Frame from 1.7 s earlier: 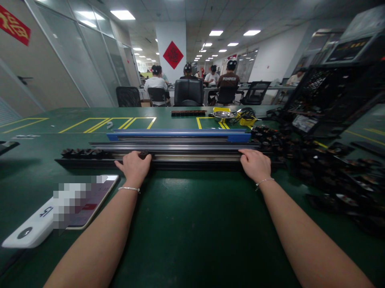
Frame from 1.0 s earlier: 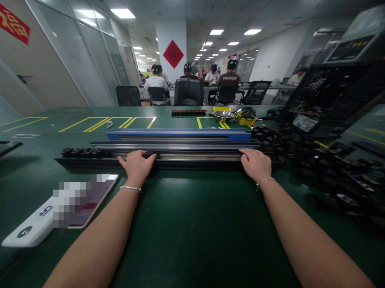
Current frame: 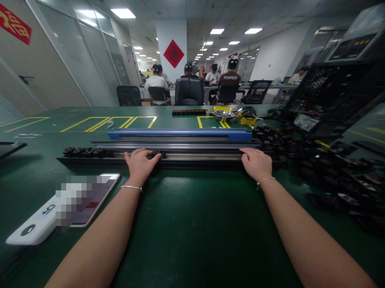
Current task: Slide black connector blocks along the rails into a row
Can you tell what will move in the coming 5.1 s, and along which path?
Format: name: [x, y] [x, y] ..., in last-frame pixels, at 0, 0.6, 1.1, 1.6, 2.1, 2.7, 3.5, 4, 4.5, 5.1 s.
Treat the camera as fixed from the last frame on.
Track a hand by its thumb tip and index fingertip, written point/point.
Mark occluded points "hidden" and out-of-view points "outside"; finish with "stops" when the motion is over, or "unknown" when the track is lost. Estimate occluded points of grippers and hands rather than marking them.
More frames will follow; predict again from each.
black connector block: [158, 154] [161, 153] [163, 153] [168, 154] [171, 153] [173, 154] [177, 153] [179, 153] [181, 153] [183, 154]
left hand: [158, 154]/[154, 155] [153, 156]/[158, 155] [156, 156]/[161, 155] [160, 157]/[165, 156] [163, 159]/[168, 156] [165, 160]/[170, 156] [170, 162]/[174, 155] [171, 163]/[175, 155] [174, 164]/[177, 155] [176, 165]/[180, 155]
right hand: [245, 155]/[239, 151] [245, 155]/[239, 151] [245, 155]/[239, 151] [245, 155]/[239, 151] [245, 155]/[239, 151] [245, 155]/[239, 151] [245, 155]/[239, 151] [245, 155]/[239, 151] [245, 155]/[239, 151] [214, 163]/[208, 156]

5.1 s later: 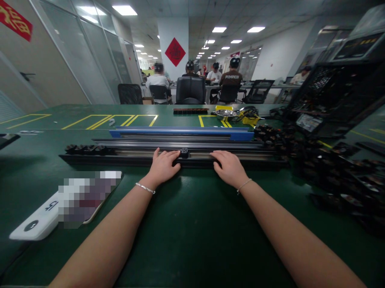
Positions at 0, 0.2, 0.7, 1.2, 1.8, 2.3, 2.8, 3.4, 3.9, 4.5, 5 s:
black connector block: [185, 152] [185, 152] [187, 152] [188, 153] [191, 153] [193, 153] [195, 153] [199, 152] [201, 152] [205, 153] [205, 153]
right hand: [216, 162]/[210, 154] [205, 166]/[199, 157] [202, 166]/[192, 155] [203, 165]/[193, 156] [207, 164]/[196, 155] [209, 165]/[198, 155] [209, 165]/[200, 155] [212, 165]/[203, 156] [214, 165]/[206, 156] [217, 164]/[209, 157] [217, 164]/[209, 157]

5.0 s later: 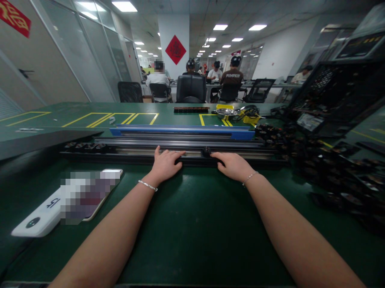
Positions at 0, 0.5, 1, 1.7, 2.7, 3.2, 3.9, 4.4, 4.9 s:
black connector block: [206, 151] [207, 151] [210, 151] [214, 152] [221, 151] [224, 151] [228, 152] [231, 152] [231, 151]
right hand: [219, 163]/[210, 155] [220, 162]/[211, 156] [222, 162]/[214, 157] [221, 162]/[217, 158] [218, 152]/[219, 150] [221, 152]/[221, 150] [224, 153]/[225, 150] [227, 153]/[228, 150] [228, 153]/[229, 150]

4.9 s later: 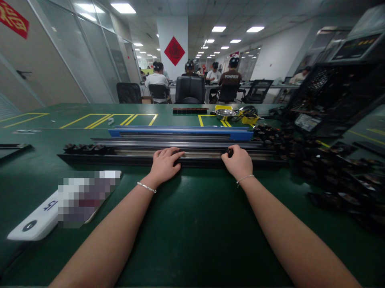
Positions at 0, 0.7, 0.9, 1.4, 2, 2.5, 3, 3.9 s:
black connector block: [230, 152] [231, 152] [231, 152] [236, 152] [238, 152] [239, 152] [242, 152] [246, 152]
right hand: [226, 153]/[228, 150] [228, 154]/[229, 150] [228, 154]/[230, 150] [233, 154]/[234, 149] [235, 154]/[236, 150] [234, 152]/[237, 151] [238, 153]/[241, 149] [241, 153]/[244, 149]

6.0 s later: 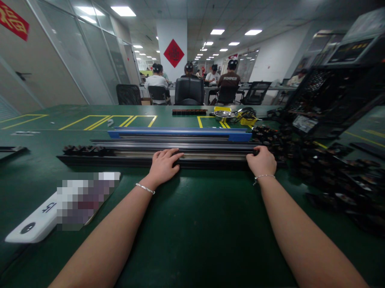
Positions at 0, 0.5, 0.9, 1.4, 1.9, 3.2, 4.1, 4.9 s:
black connector block: [256, 153] [258, 153] [260, 153] [264, 153] [266, 153] [269, 153] [273, 153] [279, 153]
left hand: [177, 165]/[183, 154] [177, 165]/[183, 154] [177, 165]/[183, 155] [178, 165]/[182, 157] [180, 163]/[180, 160] stops
right hand: [251, 155]/[253, 150] [254, 155]/[256, 150] [256, 155]/[258, 150] [259, 155]/[262, 150] [260, 155]/[263, 150] [263, 155]/[266, 150] [268, 155]/[271, 150] [274, 156]/[277, 150]

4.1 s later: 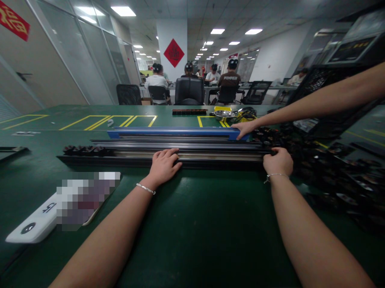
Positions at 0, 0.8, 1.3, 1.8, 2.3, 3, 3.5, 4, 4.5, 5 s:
black connector block: [274, 153] [280, 153] [285, 154] [289, 155] [295, 156] hidden hidden hidden hidden hidden
left hand: [181, 163]/[179, 162] [181, 163]/[179, 162] [181, 163]/[179, 161] [181, 163]/[178, 161] [180, 163]/[179, 161] [181, 163]/[180, 161] [179, 157]/[179, 157] [134, 148]/[124, 140] [105, 151]/[90, 151] [109, 150]/[93, 150]
right hand: [269, 155]/[271, 150] [274, 156]/[277, 150] [278, 157]/[282, 151] [283, 157]/[287, 151] [288, 159]/[291, 152] [277, 152]/[276, 147] [233, 155]/[227, 150] stops

